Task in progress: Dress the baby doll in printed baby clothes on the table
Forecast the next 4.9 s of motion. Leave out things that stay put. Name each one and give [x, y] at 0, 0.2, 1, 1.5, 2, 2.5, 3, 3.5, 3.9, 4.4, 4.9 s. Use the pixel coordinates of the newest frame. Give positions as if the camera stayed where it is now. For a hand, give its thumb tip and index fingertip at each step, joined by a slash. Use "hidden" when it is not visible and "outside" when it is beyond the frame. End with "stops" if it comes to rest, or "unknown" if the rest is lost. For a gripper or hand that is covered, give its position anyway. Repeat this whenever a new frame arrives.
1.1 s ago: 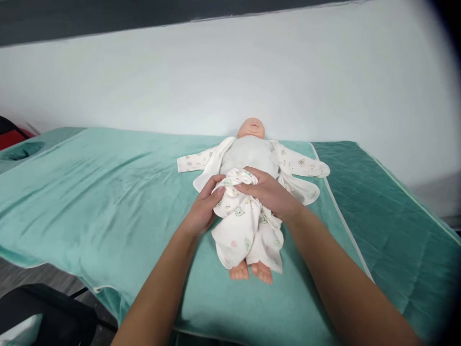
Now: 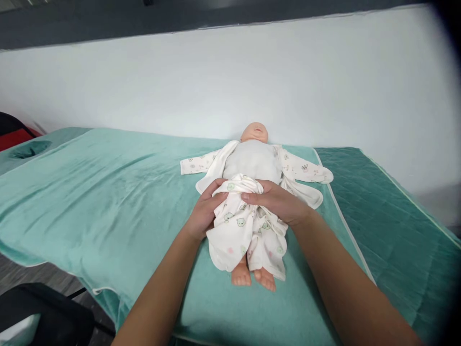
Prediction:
white printed baby pants: [246, 226] [249, 225] [249, 235] [255, 236] [257, 251] [254, 260] [244, 266] [249, 262] [252, 249] [248, 252] [243, 231]
baby doll: [251, 169] [251, 169] [251, 169] [251, 169] [251, 169] [251, 169] [251, 169] [251, 169] [251, 169] [259, 184] [253, 177]
left hand: [231, 193]/[230, 186] [233, 193]/[233, 189] [229, 196]/[228, 192] [236, 220]/[229, 212] [261, 288]/[238, 253] [243, 314]/[232, 279] [218, 302]/[209, 283] [241, 301]/[243, 277] [231, 274]/[230, 248] [214, 254]/[221, 236] [221, 207]/[222, 197]
right hand: [241, 197]/[232, 191] [243, 189]/[233, 189] [234, 222]/[227, 214] [244, 218]/[241, 213] [245, 234]/[243, 222] [250, 243]/[246, 231] [239, 256]/[259, 232] [238, 252]/[263, 234] [243, 240]/[248, 230] [251, 252]/[245, 235] [244, 216]/[249, 218]

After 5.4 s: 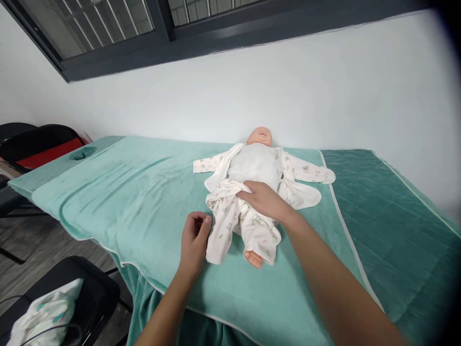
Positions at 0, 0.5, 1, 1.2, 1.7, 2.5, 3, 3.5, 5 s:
white printed baby shirt: [291, 169] [291, 169] [291, 169] [291, 169] [285, 162] [289, 173] [292, 166] stops
left hand: [210, 216]/[209, 218] [218, 205]/[215, 208] [211, 176]/[211, 178] [223, 161]/[222, 160] [219, 161]/[217, 166] [212, 163]/[213, 161] [228, 193]/[234, 189] [227, 200]/[231, 199] [225, 167]/[221, 169]
right hand: [239, 192]/[246, 199] [238, 206]/[237, 208] [238, 191]/[244, 200] [258, 169]/[254, 177] [279, 170]/[282, 171] [306, 166]/[307, 171] [271, 171]/[273, 177] [243, 198]/[255, 203] [266, 182]/[274, 188]

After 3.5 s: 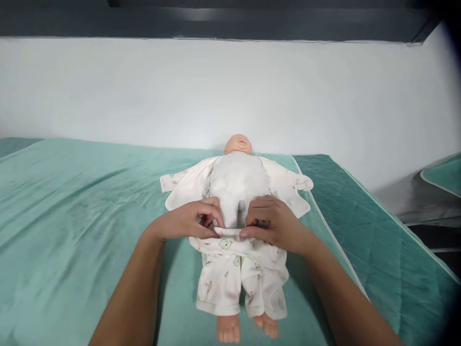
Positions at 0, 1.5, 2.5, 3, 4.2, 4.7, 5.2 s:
white printed baby pants: [241, 269] [237, 240] [238, 250] [237, 247] [241, 246] [241, 247] [244, 240]
baby doll: [239, 188] [239, 188] [239, 188] [239, 188] [239, 188] [239, 188] [241, 176]
left hand: [219, 237]/[224, 233] [207, 186]/[202, 188] [211, 194]/[210, 194] [208, 194]/[206, 194] [214, 195]/[214, 196] [213, 213]/[213, 200] [218, 209]/[221, 194]
right hand: [240, 231]/[254, 233] [263, 204]/[270, 209] [253, 208]/[264, 214] [268, 223]/[270, 223] [268, 215]/[267, 210] [272, 210]/[272, 205] [270, 204]/[271, 201]

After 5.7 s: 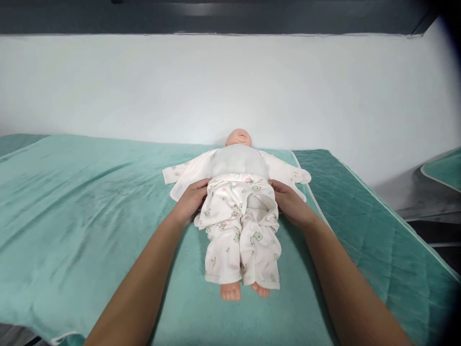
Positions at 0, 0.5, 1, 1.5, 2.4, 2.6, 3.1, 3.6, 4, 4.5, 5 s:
white printed baby pants: [241, 228] [241, 229] [243, 226] [240, 231] [237, 229] [236, 226] [237, 219] [239, 220] stops
left hand: [216, 191]/[222, 182] [218, 194]/[219, 177] [221, 186]/[222, 180] [218, 182]/[219, 180] [225, 174]/[226, 173] [226, 170]/[230, 168] [222, 157]/[225, 159] [219, 156]/[219, 160] [218, 164]/[218, 165] [214, 177]/[214, 173] [212, 183]/[212, 182]
right hand: [261, 194]/[266, 195] [259, 194]/[262, 188] [264, 190]/[263, 186] [260, 190]/[263, 185] [253, 189]/[257, 191] [255, 177]/[261, 184] [253, 159]/[260, 168] [258, 152]/[261, 161] [258, 162]/[260, 162] [259, 166]/[264, 171] [264, 181]/[265, 183]

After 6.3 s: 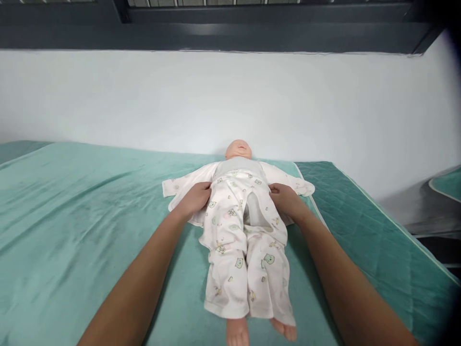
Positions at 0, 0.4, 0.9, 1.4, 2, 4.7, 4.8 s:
left hand: [215, 192]/[218, 191] [220, 194]/[225, 187] [223, 191]/[223, 184] [224, 193]/[226, 182] [218, 200]/[227, 189] [225, 189]/[227, 184] [226, 191]/[228, 183]
right hand: [267, 197]/[266, 196] [261, 194]/[258, 192] [258, 191]/[257, 188] [260, 192]/[255, 189] [261, 198]/[255, 189] [256, 192]/[251, 185] [256, 193]/[253, 185]

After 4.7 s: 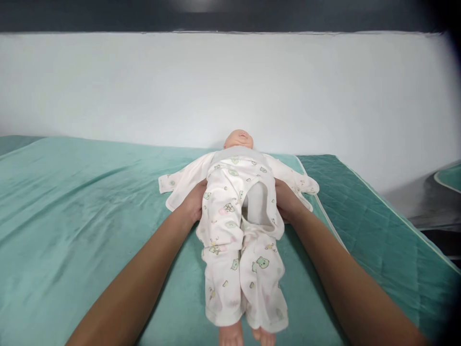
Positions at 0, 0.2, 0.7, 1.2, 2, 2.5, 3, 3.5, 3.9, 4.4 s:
white printed baby pants: [241, 238] [244, 240] [244, 245] [245, 248] [242, 245] [237, 245] stops

